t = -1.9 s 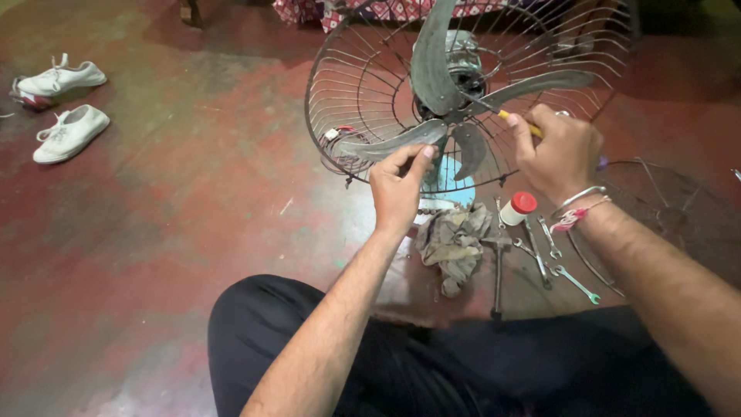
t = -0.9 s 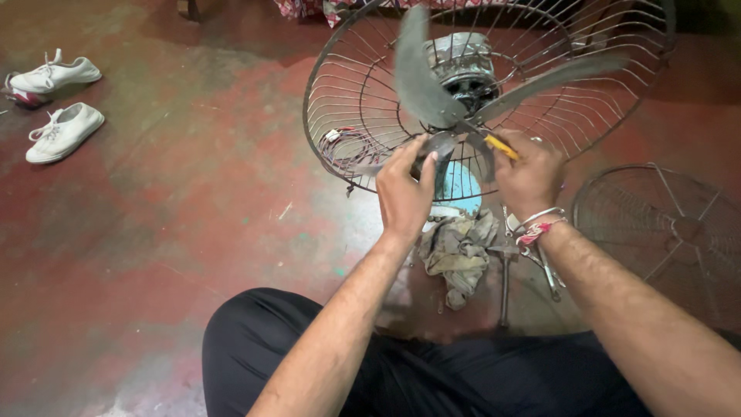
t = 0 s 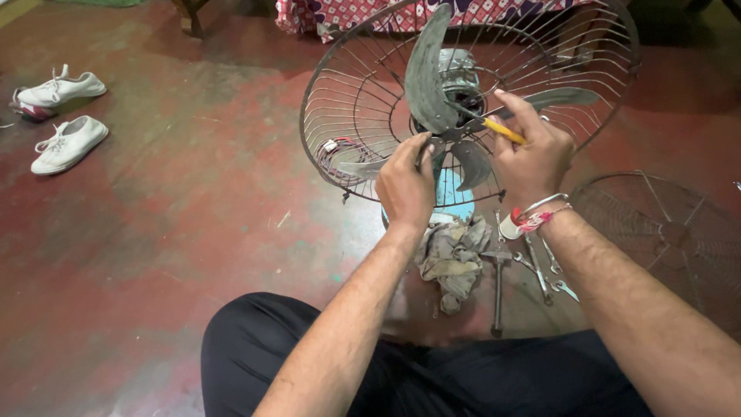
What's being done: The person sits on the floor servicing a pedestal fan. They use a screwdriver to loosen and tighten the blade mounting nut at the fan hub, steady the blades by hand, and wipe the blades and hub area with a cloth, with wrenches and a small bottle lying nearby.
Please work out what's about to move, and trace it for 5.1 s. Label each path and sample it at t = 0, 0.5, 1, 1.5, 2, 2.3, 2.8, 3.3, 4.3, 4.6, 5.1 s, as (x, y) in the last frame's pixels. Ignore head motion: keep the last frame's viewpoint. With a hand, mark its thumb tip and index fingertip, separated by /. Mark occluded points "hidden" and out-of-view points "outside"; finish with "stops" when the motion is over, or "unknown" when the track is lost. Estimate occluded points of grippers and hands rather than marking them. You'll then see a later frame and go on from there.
screwdriver with purple handle and yellow shaft: (512, 136) (493, 195) (440, 266) (437, 270) (444, 273) stops
left hand: (428, 147)/(425, 133) (416, 173)/(407, 154) (412, 253)/(408, 249) (401, 270)/(400, 267) (424, 263)/(421, 258) (432, 250)/(422, 239) (437, 200)/(430, 199) (440, 130)/(425, 137) (435, 130)/(418, 137) stops
right hand: (495, 120)/(500, 90) (462, 194)/(485, 173) (442, 269)/(449, 267) (435, 275)/(441, 271) (430, 265)/(427, 251) (435, 252)/(430, 242) (453, 211)/(451, 203) (474, 110)/(473, 103) (465, 116)/(458, 110) stops

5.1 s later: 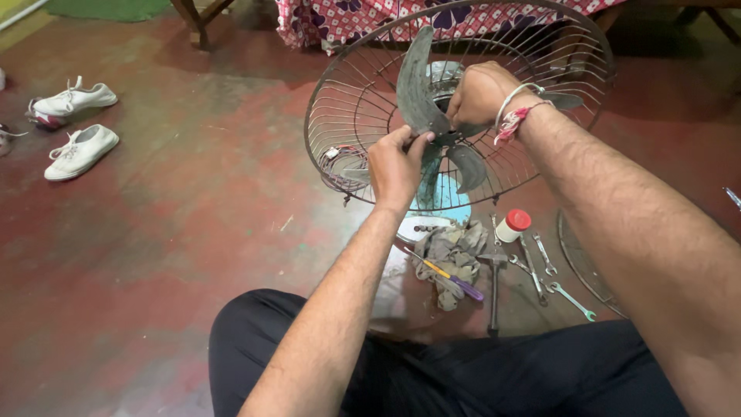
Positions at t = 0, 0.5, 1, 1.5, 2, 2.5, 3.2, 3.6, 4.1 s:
right hand: (458, 124)/(450, 115) (460, 123)/(447, 114) (457, 124)/(454, 115) (456, 126)/(451, 114) (457, 126)/(450, 115) (456, 124)/(448, 116) (453, 122)/(467, 112) (458, 118)/(468, 111) (458, 128)/(477, 114)

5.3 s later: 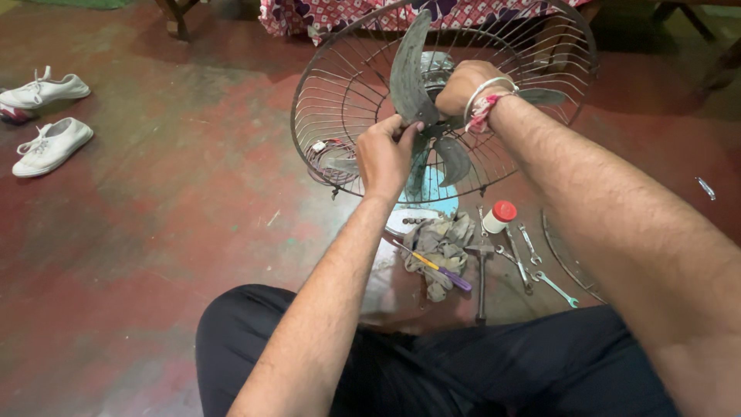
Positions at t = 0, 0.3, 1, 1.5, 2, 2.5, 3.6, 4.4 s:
right hand: (441, 115)/(459, 101) (444, 110)/(437, 105) (449, 106)/(461, 99) (446, 119)/(438, 105) (448, 117)/(436, 106) (445, 116)/(435, 100) (447, 118)/(441, 109) (446, 117)/(441, 108)

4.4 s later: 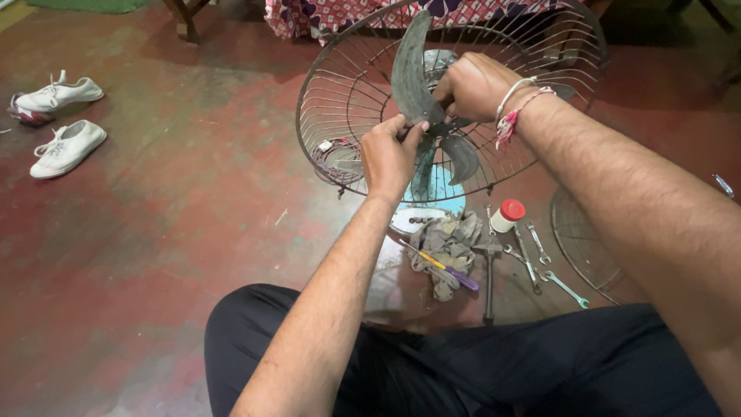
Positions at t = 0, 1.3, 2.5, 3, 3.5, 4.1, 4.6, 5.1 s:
screwdriver with purple handle and yellow shaft: (441, 265) (441, 265) (441, 265) (441, 265) (430, 261) (432, 260) (442, 231) (477, 133)
fan with grey metal blades, wire guard and blue base: (439, 129) (439, 128) (425, 146) stops
left hand: (425, 125)/(405, 136) (425, 124)/(405, 135) (402, 148)/(397, 150) (415, 234)/(412, 233) (418, 259)/(417, 260) (421, 257)/(420, 258) (416, 234)/(418, 227) (432, 160)/(419, 152)
right hand: (451, 116)/(446, 107) (451, 114)/(446, 105) (455, 112)/(458, 106) (448, 238)/(452, 233) (436, 265)/(436, 260) (433, 266)/(438, 249) (455, 238)/(462, 224) (507, 99)/(515, 92)

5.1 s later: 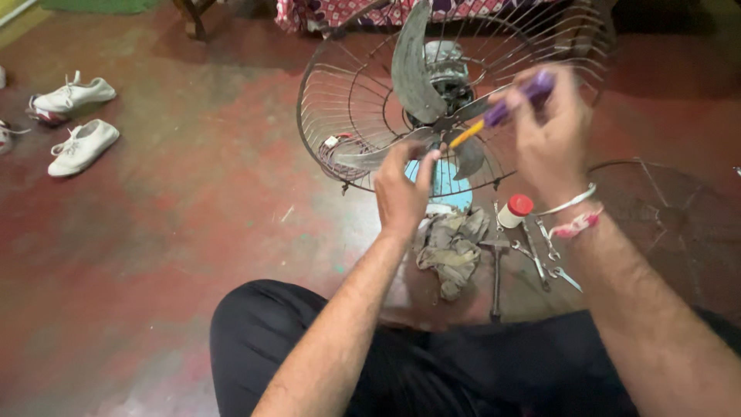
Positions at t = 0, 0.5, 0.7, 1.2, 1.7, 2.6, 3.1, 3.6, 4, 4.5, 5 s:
screwdriver with purple handle and yellow shaft: (479, 125) (491, 56) (494, 54) (495, 49) (484, 50) (471, 64) stops
left hand: (436, 154)/(423, 147) (432, 118)/(426, 108) (429, 118)/(424, 110) (429, 117)/(423, 110) (429, 117)/(425, 110) (430, 118)/(423, 108) stops
right hand: (512, 90)/(521, 83) (525, 3)/outside (525, 4)/outside outside (482, 14)/outside (479, 49)/(494, 45) (492, 54)/(512, 54) (490, 50)/(503, 47) (487, 49)/(496, 42) (487, 47)/(492, 41) (487, 51)/(497, 52)

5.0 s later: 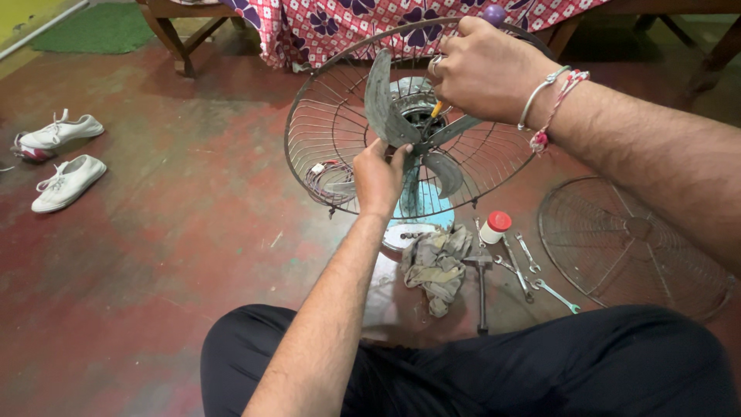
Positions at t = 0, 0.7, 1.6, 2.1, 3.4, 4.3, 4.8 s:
right hand: (455, 91)/(464, 91) (451, 97)/(466, 90) (452, 105)/(467, 93) (452, 104)/(460, 91) (450, 100)/(453, 87) (452, 99)/(454, 88) (456, 106)/(475, 99)

